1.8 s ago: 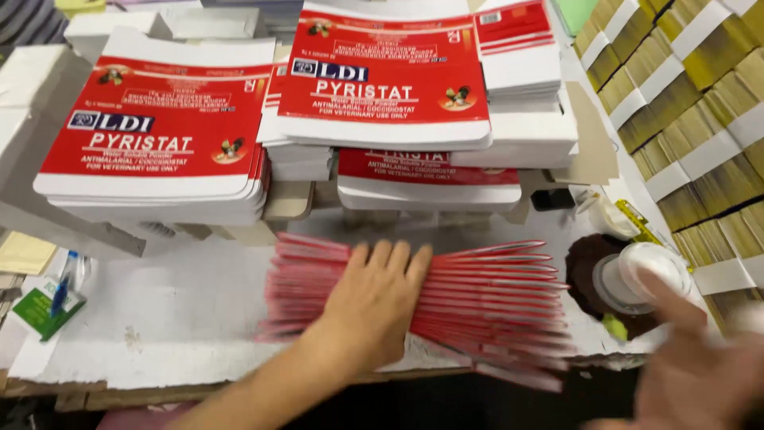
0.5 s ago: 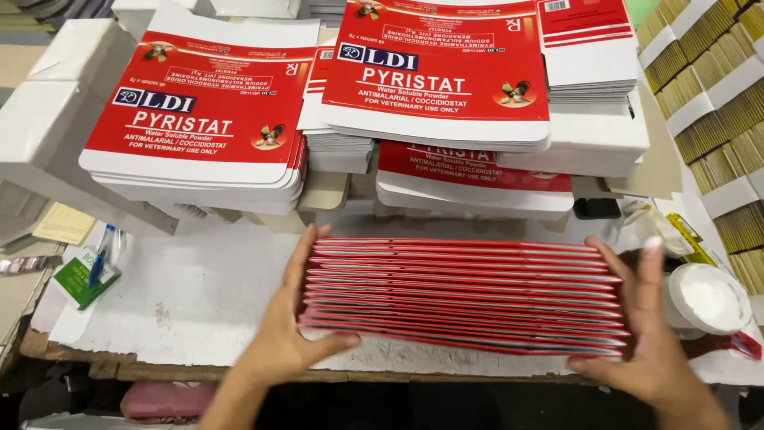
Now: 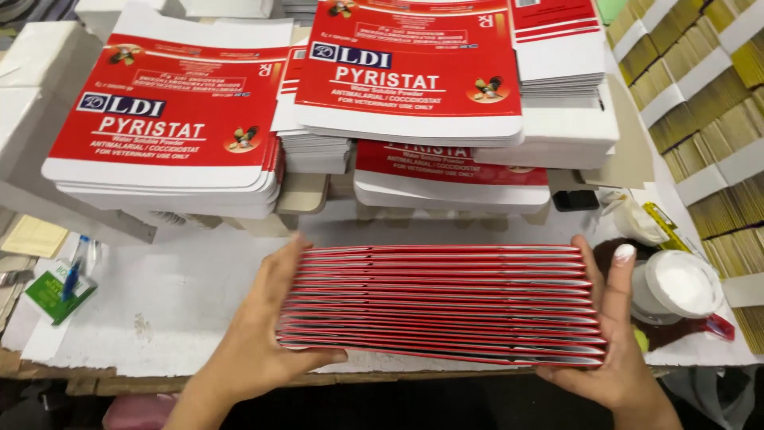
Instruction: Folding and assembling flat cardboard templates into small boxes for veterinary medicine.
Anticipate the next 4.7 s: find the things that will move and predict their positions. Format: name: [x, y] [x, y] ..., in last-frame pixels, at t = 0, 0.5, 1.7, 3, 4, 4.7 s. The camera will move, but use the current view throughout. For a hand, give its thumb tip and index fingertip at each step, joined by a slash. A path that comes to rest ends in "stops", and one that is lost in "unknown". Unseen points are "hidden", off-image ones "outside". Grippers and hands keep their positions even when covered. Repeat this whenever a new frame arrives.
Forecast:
stack of folded red cartons: [442, 303] [437, 319] [446, 320] [435, 314] [470, 316] [463, 318]
left hand: [342, 358]/[309, 243] [340, 354]/[312, 280] [271, 290]/[303, 304] [322, 354]/[304, 258] [398, 405]/[325, 298] [352, 303]/[350, 284]
right hand: [545, 367]/[639, 247] [552, 353]/[639, 270] [613, 286]/[638, 278] [540, 365]/[553, 250] [623, 259]/[656, 234] [608, 262]/[643, 238]

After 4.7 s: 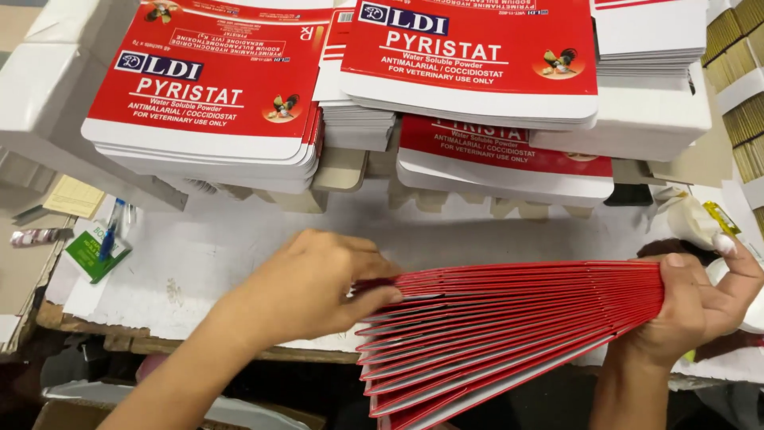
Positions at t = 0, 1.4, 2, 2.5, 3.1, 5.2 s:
stack of folded red cartons: [507, 320] [509, 319] [511, 324] [507, 308] [511, 307] [547, 358]
left hand: [397, 298]/[394, 277] [376, 328]/[403, 268] [418, 318]/[380, 300] [303, 343]/[287, 293] [306, 363]/[314, 330] outside/[383, 333]
right hand: [668, 271]/[714, 248] [672, 263]/[717, 241] [671, 266]/[717, 244] [666, 258]/[714, 240] [670, 267]/[711, 239] [736, 367]/[717, 361]

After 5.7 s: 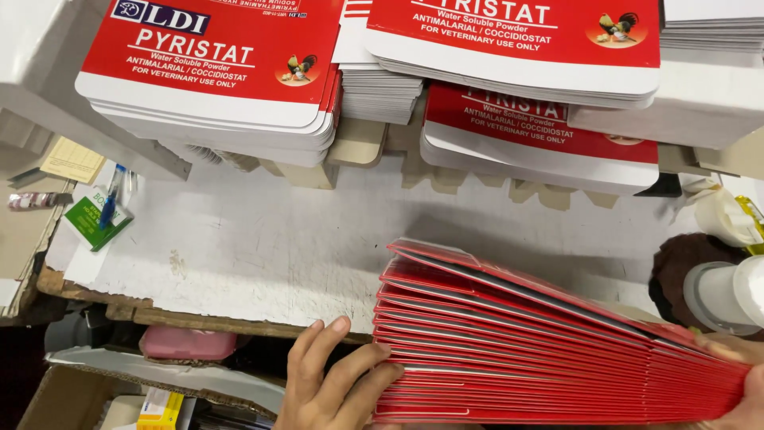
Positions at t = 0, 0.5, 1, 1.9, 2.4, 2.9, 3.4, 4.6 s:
stack of folded red cartons: [549, 356] [533, 329] [532, 303] [533, 288] [535, 290] [524, 282] [556, 284] [531, 291]
left hand: [395, 381]/[397, 366] [413, 392]/[432, 371] [323, 414]/[305, 423] [422, 313]/[424, 303] [415, 303]/[437, 331] outside/[551, 334] [494, 309]/[513, 225] [385, 328]/[353, 228]
right hand: [748, 360]/[717, 348] [718, 327]/[680, 321] [733, 316]/[754, 312] [715, 300]/outside [720, 299]/outside [724, 293]/outside outside [636, 354]/outside

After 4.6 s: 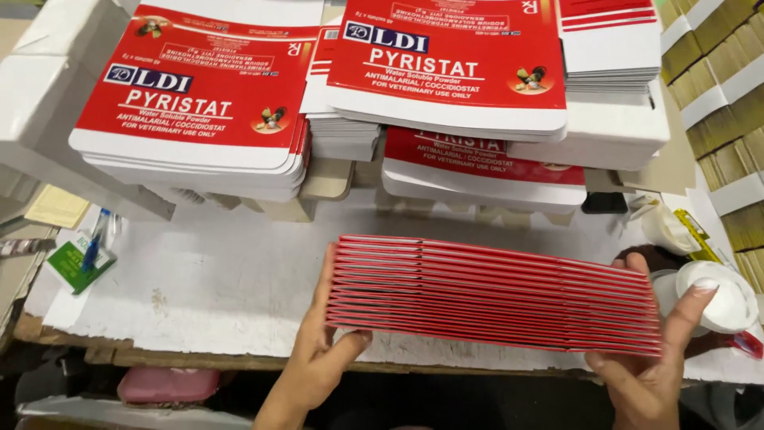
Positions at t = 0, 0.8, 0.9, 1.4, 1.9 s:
stack of folded red cartons: [492, 295] [501, 362] [502, 366] [503, 351] [458, 356]
left hand: [364, 337]/[333, 248] outside/[484, 348] outside/[487, 346] outside/[484, 332] [433, 331]/[412, 262]
right hand: [591, 348]/[711, 283] [552, 304]/[533, 269] [549, 302]/[527, 269] [535, 302]/[512, 286] [554, 302]/[554, 275]

